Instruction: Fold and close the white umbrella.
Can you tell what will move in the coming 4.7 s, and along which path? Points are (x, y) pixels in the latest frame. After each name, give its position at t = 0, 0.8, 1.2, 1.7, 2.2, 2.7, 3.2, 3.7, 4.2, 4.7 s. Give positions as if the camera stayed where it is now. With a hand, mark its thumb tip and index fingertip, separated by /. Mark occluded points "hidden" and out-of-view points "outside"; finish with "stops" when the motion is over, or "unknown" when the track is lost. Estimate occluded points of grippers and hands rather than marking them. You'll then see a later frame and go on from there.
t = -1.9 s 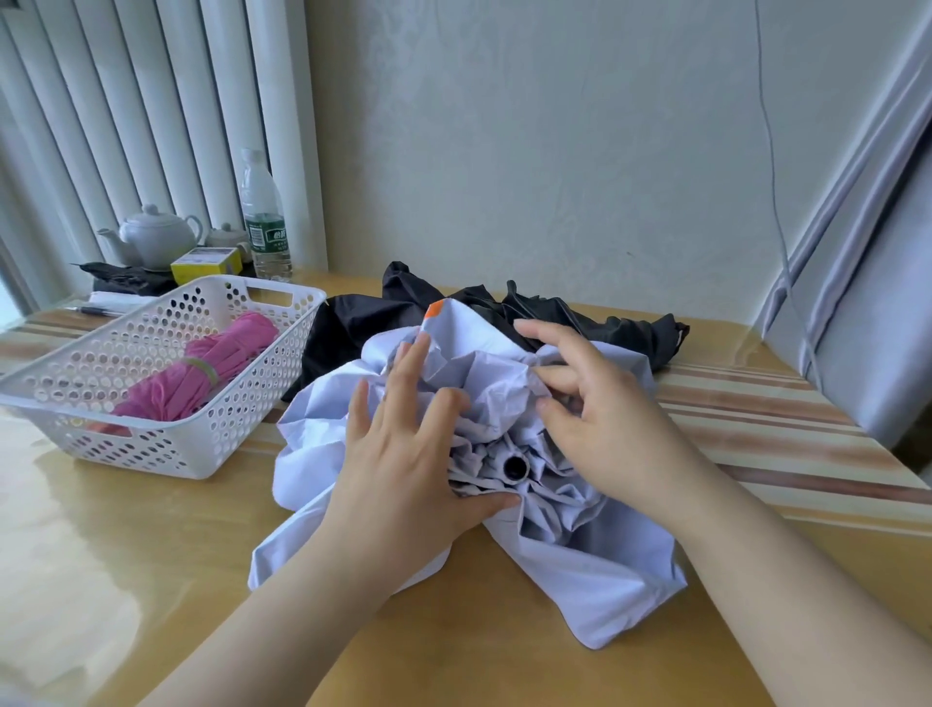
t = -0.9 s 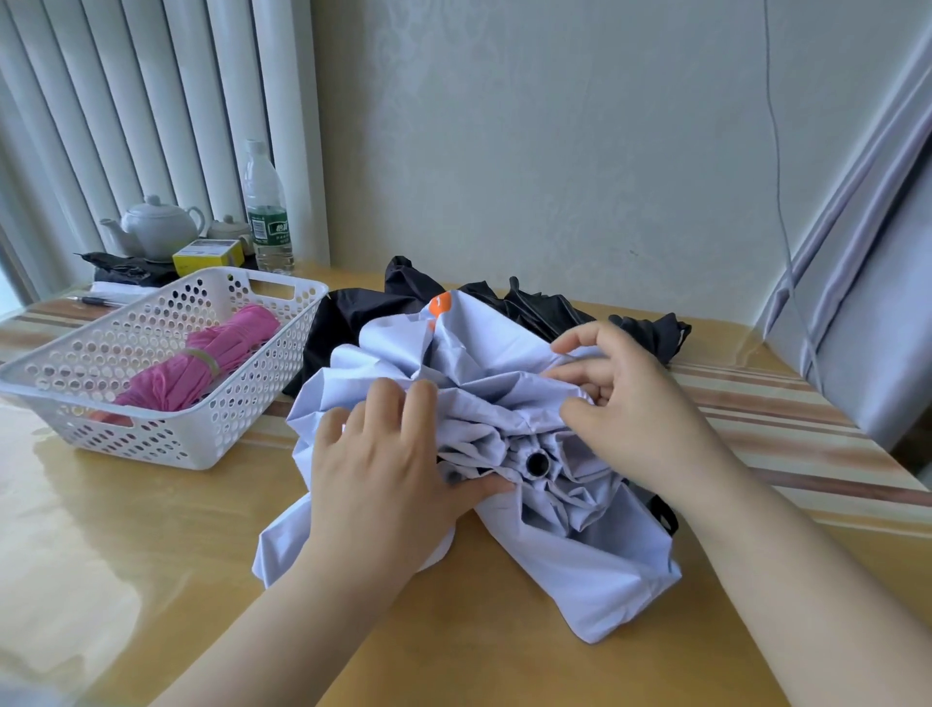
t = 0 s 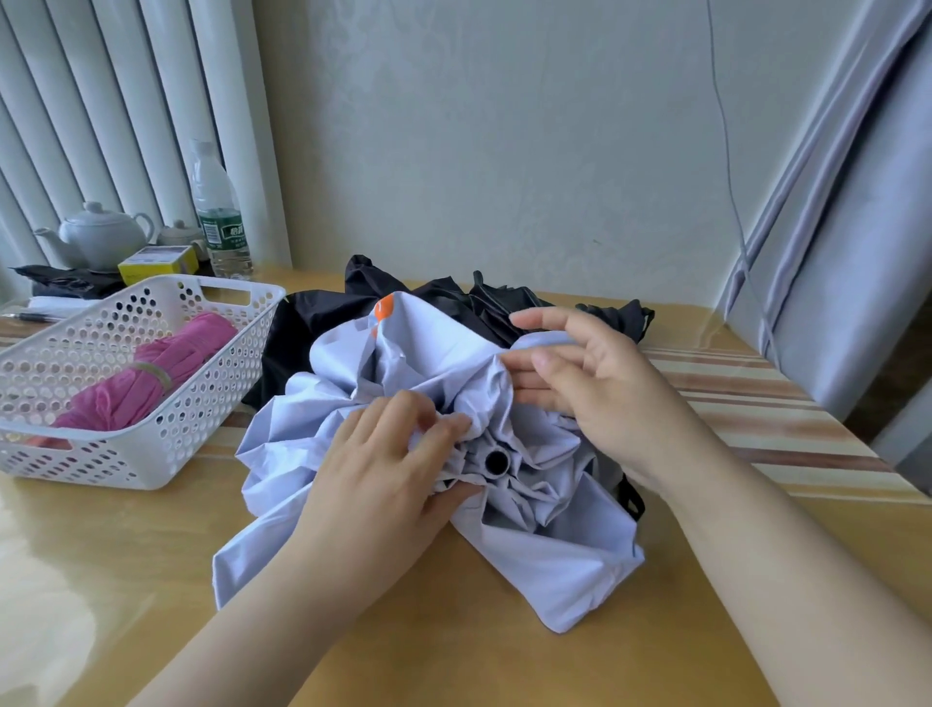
white folding umbrella: (473, 449) (472, 454) (464, 446) (457, 445) (455, 443) (451, 444) (451, 442) (450, 451) (445, 450) (452, 447)
left hand: (474, 471)/(457, 417) (477, 478)/(459, 378) (479, 472)/(422, 399) (451, 456)/(434, 382) (437, 456)/(462, 384) (447, 435)/(422, 380) (437, 445)/(470, 403) (406, 476)/(484, 426) (467, 416)/(482, 398) (484, 405)/(486, 372)
right hand: (529, 354)/(505, 328) (510, 424)/(451, 386) (492, 388)/(492, 379) (591, 372)/(581, 366) (531, 359)/(525, 364) (521, 426)/(509, 435) (496, 390)/(496, 404) (484, 397)/(511, 390) (520, 420)/(515, 427) (529, 425)/(498, 430)

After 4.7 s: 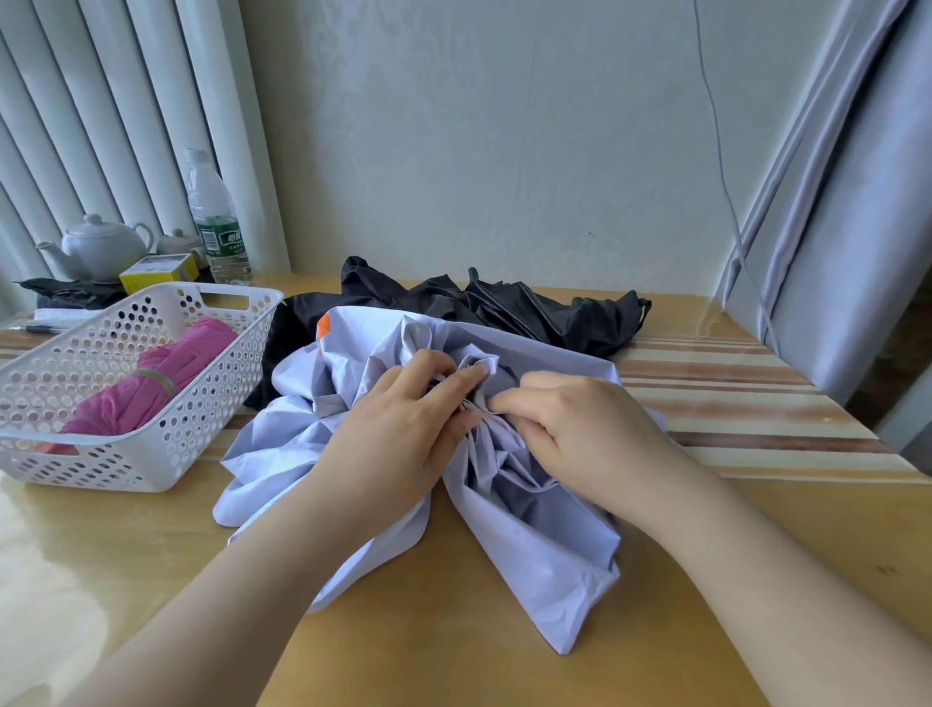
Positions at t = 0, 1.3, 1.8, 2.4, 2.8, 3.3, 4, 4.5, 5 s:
left hand: (476, 398)/(479, 366) (458, 406)/(442, 362) (461, 397)/(475, 368) (457, 417)/(460, 403) (453, 412)/(455, 395) (436, 425)/(461, 392) (404, 426)/(443, 405) (447, 417)/(461, 409) (415, 420)/(456, 403)
right hand: (522, 416)/(492, 422) (552, 356)/(544, 363) (495, 399)/(456, 396) (445, 357)/(422, 351) (456, 354)/(424, 363) (514, 385)/(508, 369) (515, 367)/(491, 375) (489, 375)/(483, 384) (521, 365)/(542, 350)

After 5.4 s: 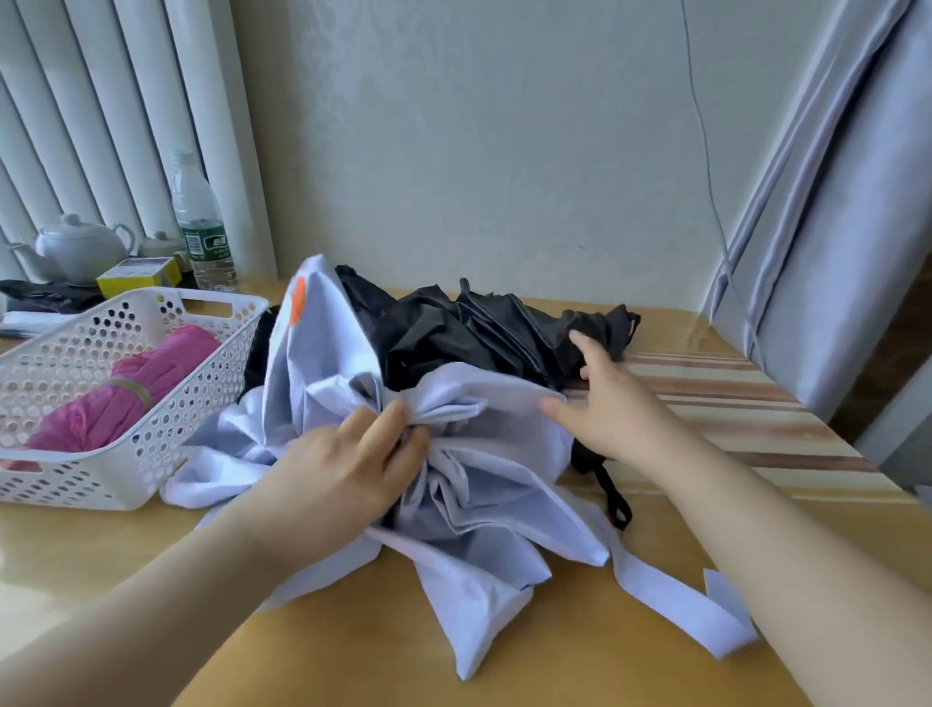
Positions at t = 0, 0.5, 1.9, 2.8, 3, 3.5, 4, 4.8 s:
white folding umbrella: (415, 459) (396, 474) (396, 493) (400, 500) (403, 501) (411, 495) (397, 504) (399, 483)
left hand: (377, 430)/(408, 427) (406, 502)/(412, 484) (458, 549)/(424, 487) (431, 463)/(445, 444) (432, 463)/(445, 449) (434, 460)/(437, 426) (389, 578)/(404, 484) (415, 456)/(417, 435)
right hand: (535, 399)/(566, 330) (542, 423)/(523, 400) (541, 472)/(572, 457) (563, 469)/(536, 449) (571, 462)/(531, 463) (590, 431)/(595, 404) (508, 505)/(493, 518) (477, 472)/(451, 453)

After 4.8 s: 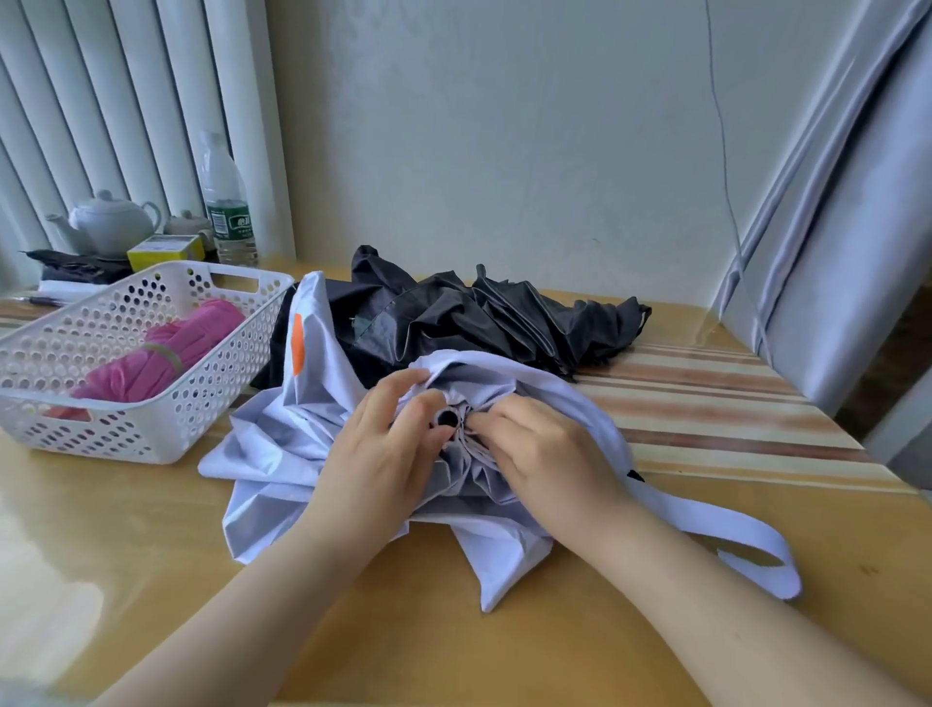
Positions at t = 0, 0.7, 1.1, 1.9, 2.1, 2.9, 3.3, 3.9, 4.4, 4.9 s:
white folding umbrella: (422, 445) (430, 429) (429, 432) (437, 440) (445, 435) (471, 366) (488, 353) (481, 364) stops
left hand: (440, 418)/(442, 399) (490, 407)/(490, 374) (473, 404)/(471, 399) (451, 389)/(469, 375) (471, 382)/(470, 378) (494, 267)/(482, 283) (502, 270)/(468, 291) (549, 302)/(502, 301) (499, 293)/(514, 306) (495, 291)/(503, 303)
right hand: (494, 440)/(470, 421) (490, 392)/(481, 387) (511, 367)/(504, 358) (596, 405)/(589, 418) (581, 385)/(578, 375) (631, 297)/(617, 298) (672, 278)/(684, 261) (614, 323)/(624, 296) (671, 315)/(681, 291) (674, 317)/(676, 303)

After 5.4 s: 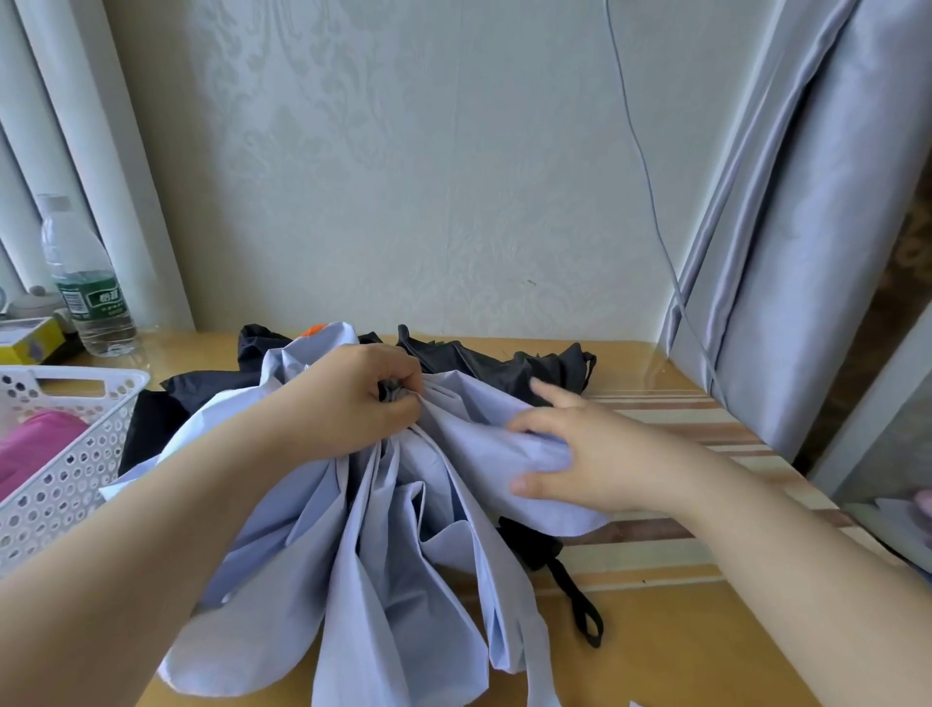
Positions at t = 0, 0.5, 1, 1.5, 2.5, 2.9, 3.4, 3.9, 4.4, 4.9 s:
white folding umbrella: (382, 499) (371, 501) (372, 501) (375, 508) (337, 572) (324, 588) (323, 578) (334, 580) (332, 574) (329, 556)
left hand: (402, 393)/(407, 405) (393, 385)/(402, 399) (389, 382)/(424, 368) (387, 388)/(412, 410) (369, 385)/(385, 421) (375, 421)/(383, 373) (368, 446)/(384, 443) (356, 416)/(372, 436) (380, 437)/(398, 454) (311, 419)/(364, 416)
right hand: (507, 497)/(495, 460) (585, 454)/(554, 407) (462, 494)/(467, 479) (410, 435)/(408, 472) (358, 451)/(356, 424) (351, 449)/(345, 435) (395, 473)/(373, 408) (410, 557)/(403, 530) (374, 449)/(403, 460) (548, 468)/(519, 447)

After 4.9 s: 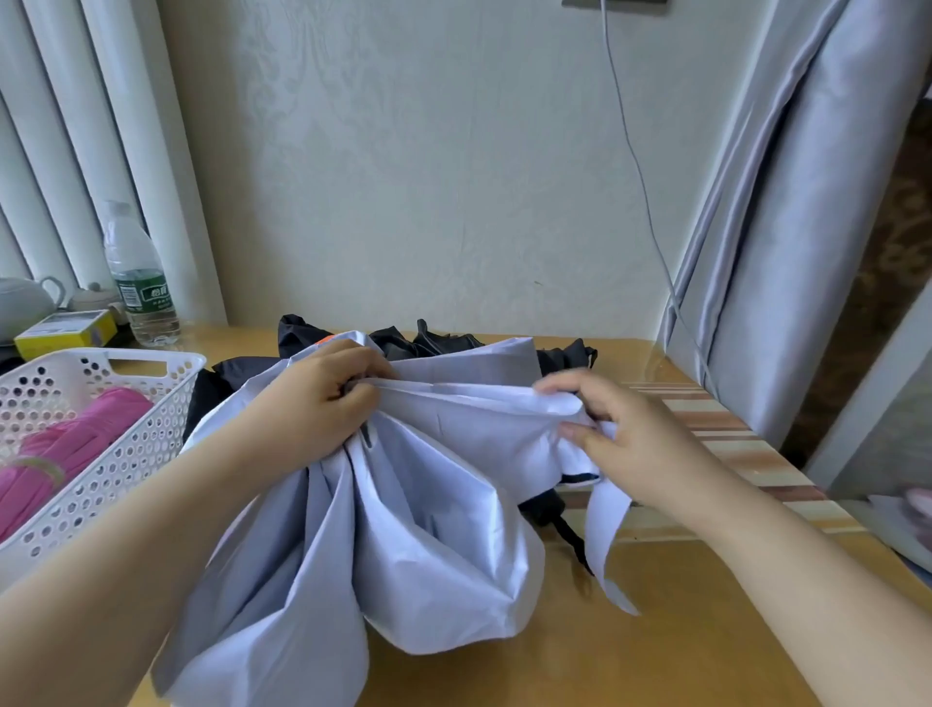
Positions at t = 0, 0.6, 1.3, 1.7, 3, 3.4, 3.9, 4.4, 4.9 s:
left hand: (364, 381)/(403, 383) (379, 400)/(376, 403) (416, 403)/(400, 416) (420, 407)/(405, 408) (413, 414)/(407, 419) (419, 414)/(411, 415) (420, 409)/(418, 410) (403, 372)/(403, 388) (402, 377)/(375, 396)
right hand: (552, 426)/(530, 404) (549, 419)/(555, 433) (571, 449)/(573, 415) (429, 428)/(413, 409) (447, 423)/(424, 404) (422, 429)/(414, 431) (458, 421)/(470, 425) (585, 436)/(587, 477) (563, 405)/(555, 398)

